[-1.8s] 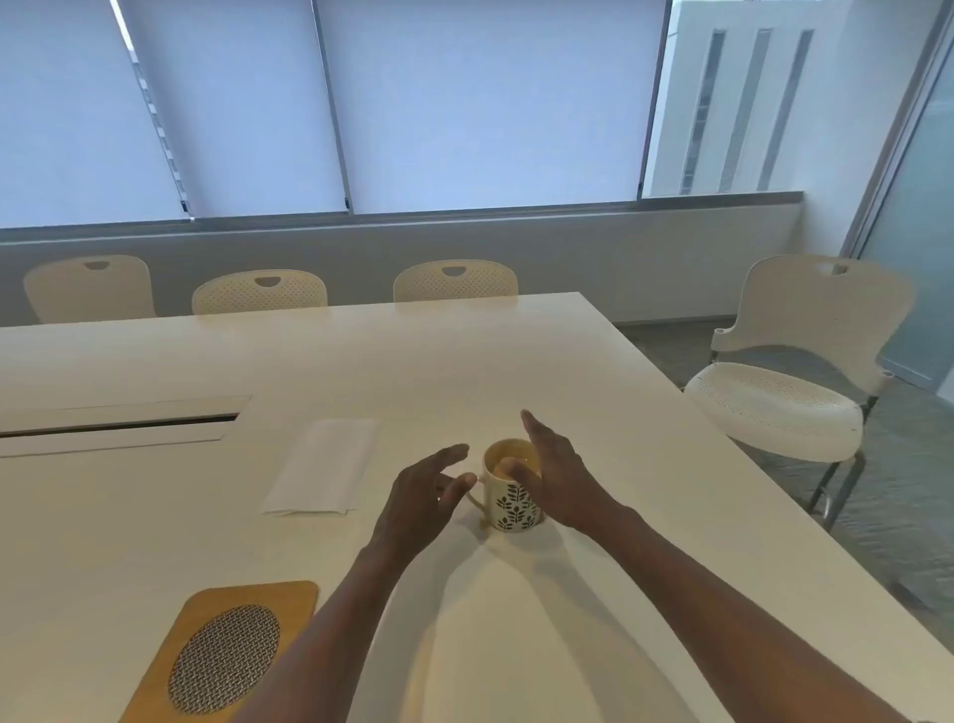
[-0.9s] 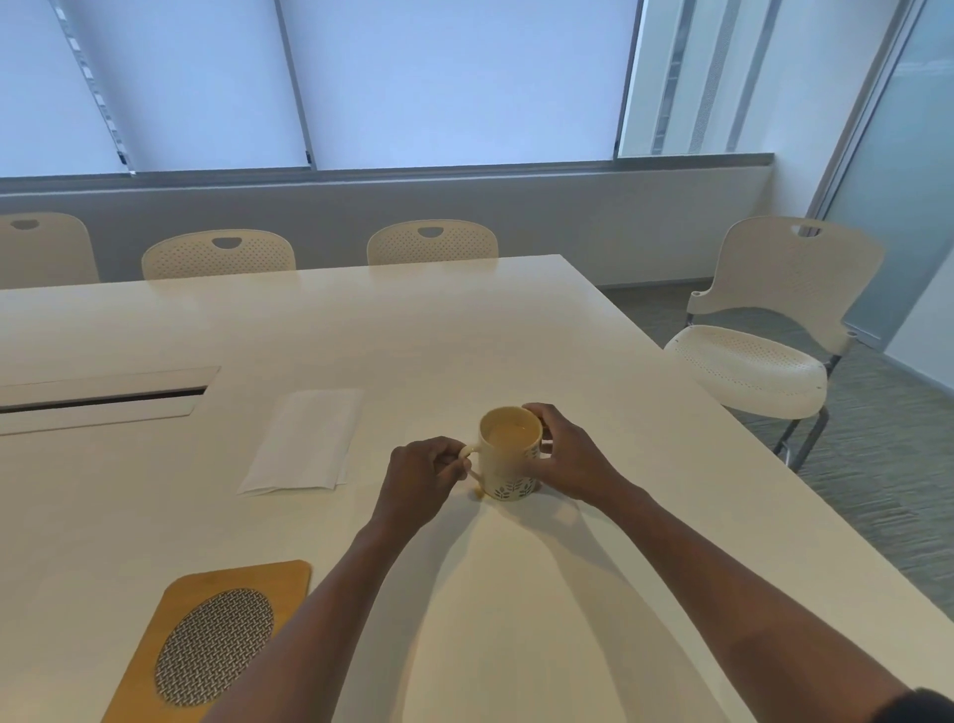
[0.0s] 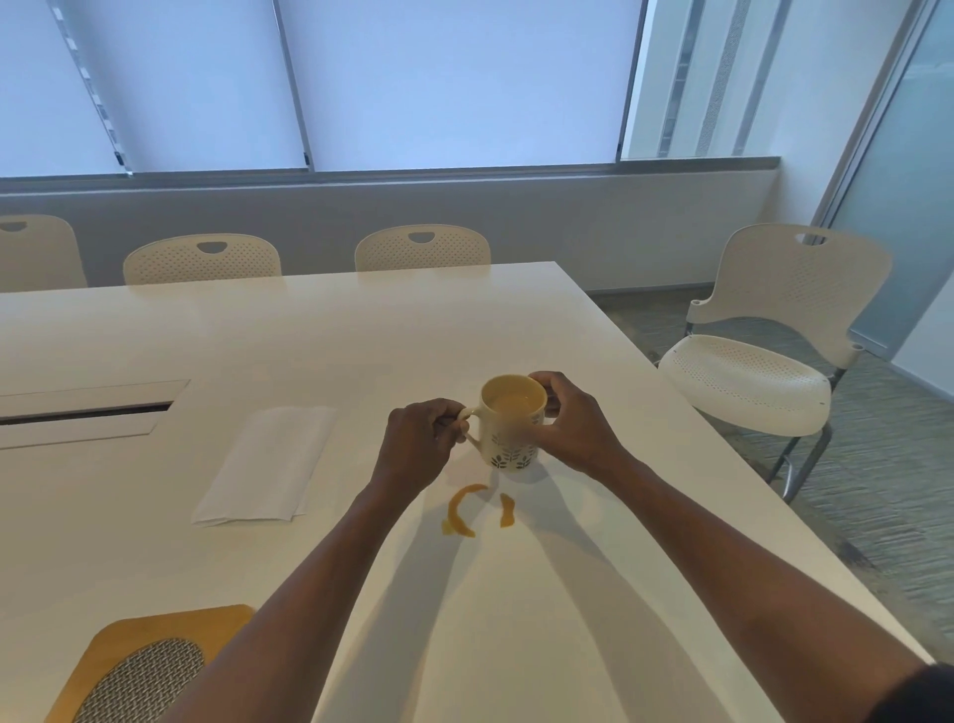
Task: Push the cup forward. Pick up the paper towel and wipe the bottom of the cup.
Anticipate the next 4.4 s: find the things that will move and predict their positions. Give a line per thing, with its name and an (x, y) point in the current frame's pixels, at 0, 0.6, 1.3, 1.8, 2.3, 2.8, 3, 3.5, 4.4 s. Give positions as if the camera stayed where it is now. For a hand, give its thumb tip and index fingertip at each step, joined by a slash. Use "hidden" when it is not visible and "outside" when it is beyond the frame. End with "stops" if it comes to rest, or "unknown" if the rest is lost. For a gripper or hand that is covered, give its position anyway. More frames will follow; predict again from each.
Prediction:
leaf-patterned mug: (511, 423) (541, 388) stops
left hand: (461, 423)/(466, 422) (493, 385)/(501, 390) (494, 379)/(502, 380) (492, 383)/(499, 382) (489, 400)/(484, 376) (412, 409)/(404, 382) (370, 419)/(364, 393) (272, 457)/(266, 430) (246, 520)/(248, 475)
right hand: (502, 436)/(525, 383) (533, 397)/(555, 357) (527, 389)/(551, 357) (526, 394)/(550, 359) (531, 389)/(560, 345) (495, 358)/(518, 323) (449, 358)/(470, 326) (327, 403)/(341, 372) (276, 484)/(296, 449)

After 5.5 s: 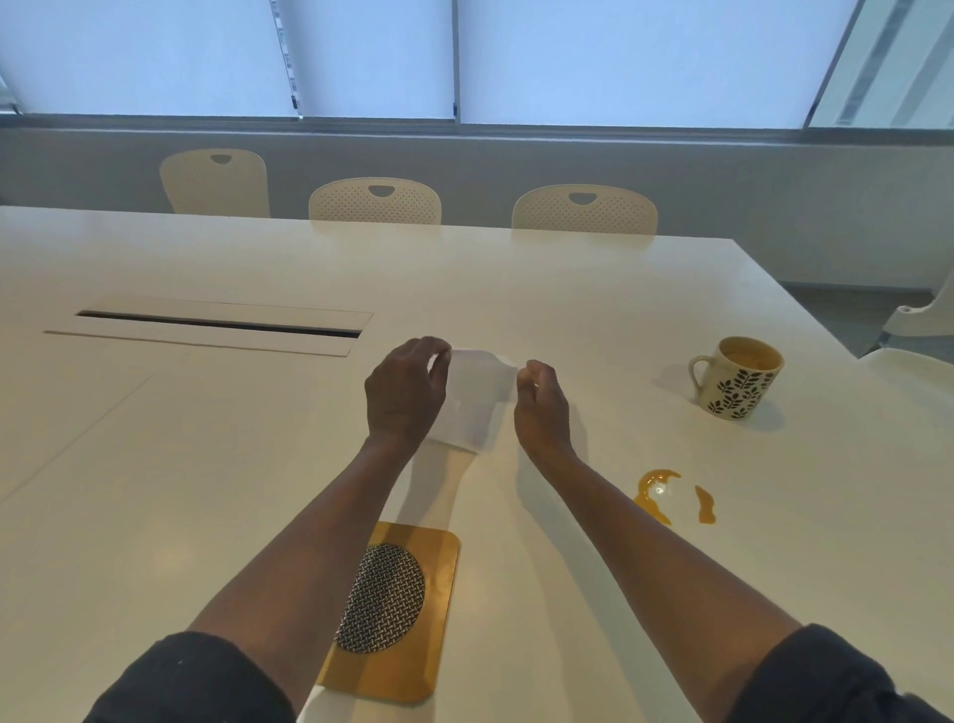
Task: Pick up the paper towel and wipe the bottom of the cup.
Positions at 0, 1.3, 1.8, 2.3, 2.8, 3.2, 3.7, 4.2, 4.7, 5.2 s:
leaf-patterned mug: (738, 377) (738, 377) (738, 377) (742, 377) (741, 377) (741, 378) (756, 364) (790, 345) (785, 343) (775, 337)
white paper towel: (477, 391) (709, 403) (823, 454) (834, 435) (806, 435) (796, 438) (781, 427) (753, 416) (748, 413) (751, 408)
left hand: (438, 353)/(441, 355) (734, 464)/(719, 458) (745, 359)/(750, 336) (703, 357)/(700, 366) (709, 342)/(706, 377) (702, 347)/(702, 377) (712, 332)/(710, 360) (741, 309)/(740, 339) (734, 304)/(740, 333) (726, 296)/(732, 327)
right hand: (525, 377)/(523, 372) (753, 386)/(715, 381) (894, 435)/(867, 422) (895, 412)/(875, 404) (868, 414)/(848, 406) (860, 416)/(840, 408) (847, 404)/(837, 392) (846, 392)/(782, 371) (818, 364)/(758, 347) (808, 349)/(743, 340)

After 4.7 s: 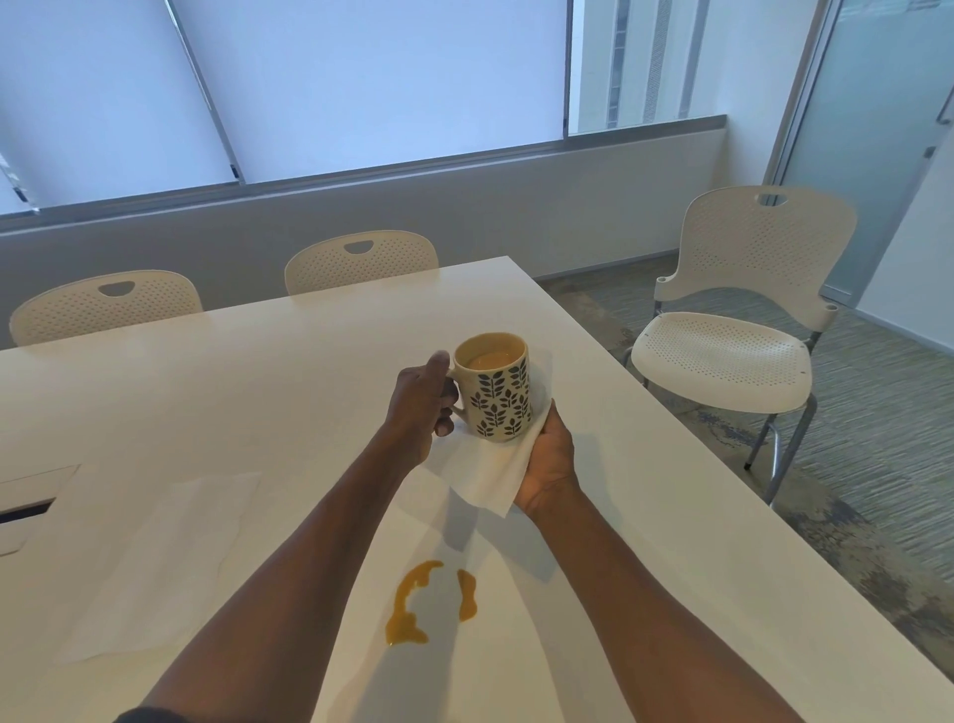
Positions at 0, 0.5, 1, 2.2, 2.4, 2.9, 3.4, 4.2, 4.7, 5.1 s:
leaf-patterned mug: (493, 388) (481, 385) (471, 386) (478, 391) (470, 388) (467, 377) (490, 370) (494, 372) (487, 362) (464, 365)
white paper towel: (499, 459) (492, 459) (485, 470) (521, 414) (510, 424) (495, 415) (468, 439) (519, 433) (487, 435) (468, 453)
left hand: (442, 358)/(447, 391) (429, 352)/(440, 386) (416, 350)/(429, 388) (425, 361)/(427, 395) (417, 357)/(422, 392) (413, 354)/(427, 391) (430, 341)/(445, 382) (439, 345)/(443, 381) (427, 334)/(435, 370) (403, 335)/(417, 374)
right hand: (537, 394)/(491, 387) (519, 386)/(464, 392) (508, 407)/(446, 418) (517, 378)/(511, 368) (507, 409)/(498, 372) (495, 401)/(500, 384) (460, 442)/(460, 413) (518, 416)/(521, 396) (481, 402)/(476, 381) (462, 438)/(448, 421)

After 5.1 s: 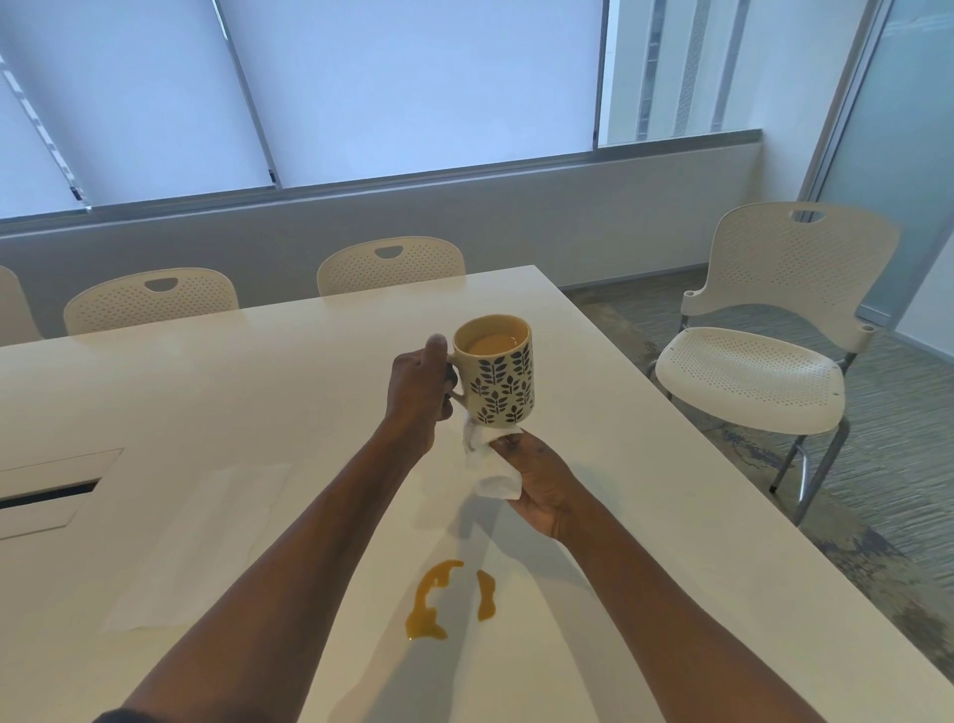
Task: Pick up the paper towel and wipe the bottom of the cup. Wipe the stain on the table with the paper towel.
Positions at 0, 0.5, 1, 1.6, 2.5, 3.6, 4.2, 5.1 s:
leaf-patterned mug: (495, 370) (478, 384) (454, 396) (434, 400) (451, 415) (513, 408) (517, 413) (519, 415)
white paper towel: (492, 456) (565, 425) (559, 410) (486, 437) (557, 475) (554, 518) (556, 524) (535, 526)
left hand: (435, 338)/(447, 376) (423, 356)/(427, 395) (397, 370)/(404, 408) (379, 375)/(386, 412) (398, 383)/(403, 424) (469, 386)/(475, 416) (475, 393)/(480, 421) (415, 463)/(421, 464)
right hand: (488, 441)/(474, 424) (583, 412)/(572, 399) (553, 438)/(556, 416) (483, 473)/(480, 440) (586, 483)/(567, 485) (561, 526)/(556, 529) (559, 524)/(551, 526) (540, 507)/(523, 497)

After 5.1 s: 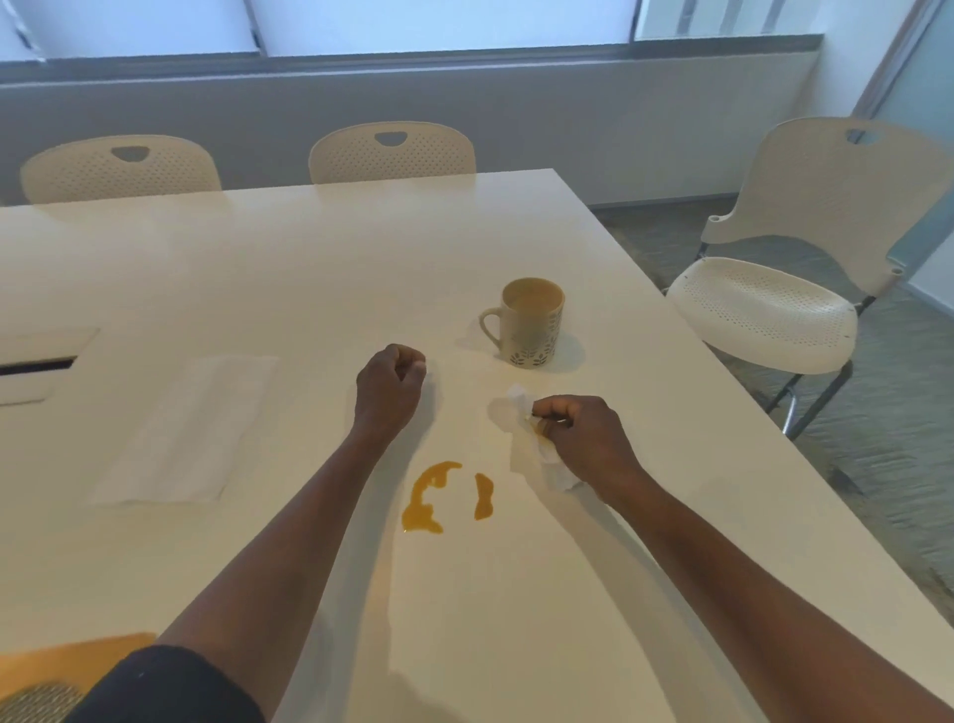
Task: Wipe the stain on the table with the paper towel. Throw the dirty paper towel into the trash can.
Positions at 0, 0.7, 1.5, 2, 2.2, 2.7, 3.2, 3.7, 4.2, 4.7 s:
white paper towel: (538, 435) (470, 407) (455, 445) (550, 402) (537, 427) (465, 412) (511, 396) (590, 408) (711, 439) (931, 522)
left hand: (415, 365)/(421, 366) (358, 466)/(352, 425) (339, 535)/(335, 482) (339, 535)/(335, 481) (339, 537)/(335, 483) (339, 533)/(336, 483) (355, 526)/(367, 491) (612, 556)/(619, 509) (836, 564)/(824, 511) outside
right hand: (546, 417)/(529, 406) (483, 437)/(467, 415) (455, 543)/(419, 548) (535, 458)/(548, 446) (524, 482)/(531, 466) (425, 440)/(434, 458) (501, 441)/(504, 446) (634, 496)/(647, 492) (863, 548)/(880, 522) outside

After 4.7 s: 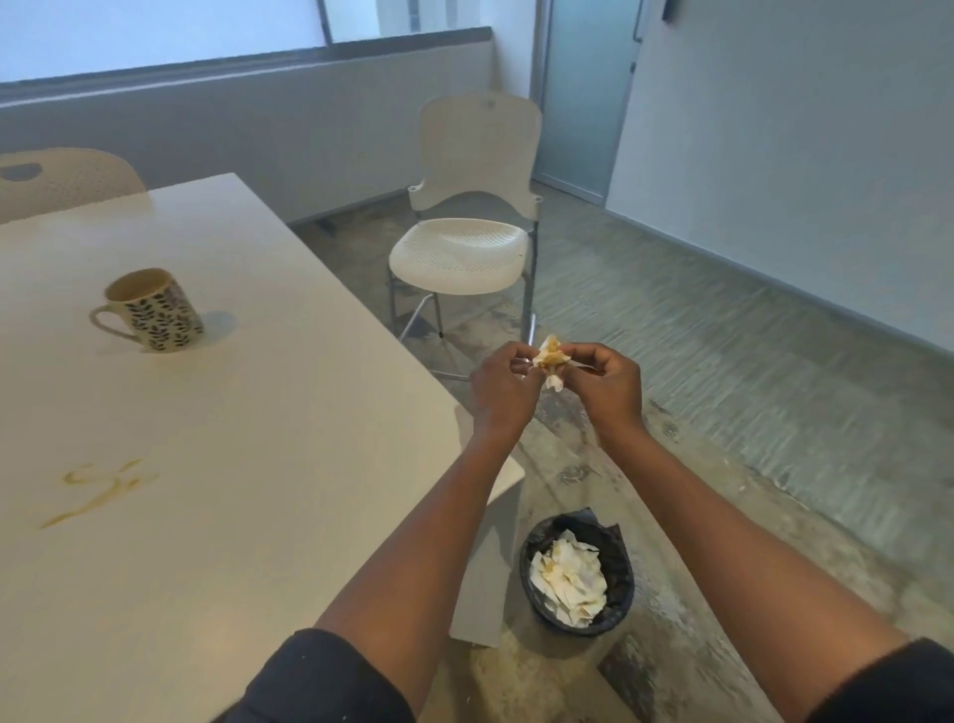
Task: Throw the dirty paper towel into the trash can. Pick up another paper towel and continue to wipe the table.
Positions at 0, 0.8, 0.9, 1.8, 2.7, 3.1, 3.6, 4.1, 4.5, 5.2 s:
white paper towel: (552, 359) (625, 521) (615, 534) (571, 575) (571, 575) (571, 575) hidden hidden hidden hidden
left hand: (551, 369)/(548, 359) (589, 497)/(591, 491) (583, 500)/(586, 495) (565, 463)/(561, 424) (425, 382)/(408, 327) (206, 441)/(162, 392) outside outside outside outside
right hand: (559, 367)/(565, 354) (650, 496)/(645, 488) (643, 506)/(637, 497) (623, 461)/(624, 452) (471, 346)/(474, 333) (282, 403)/(291, 380) (6, 524)/(32, 488) outside outside outside

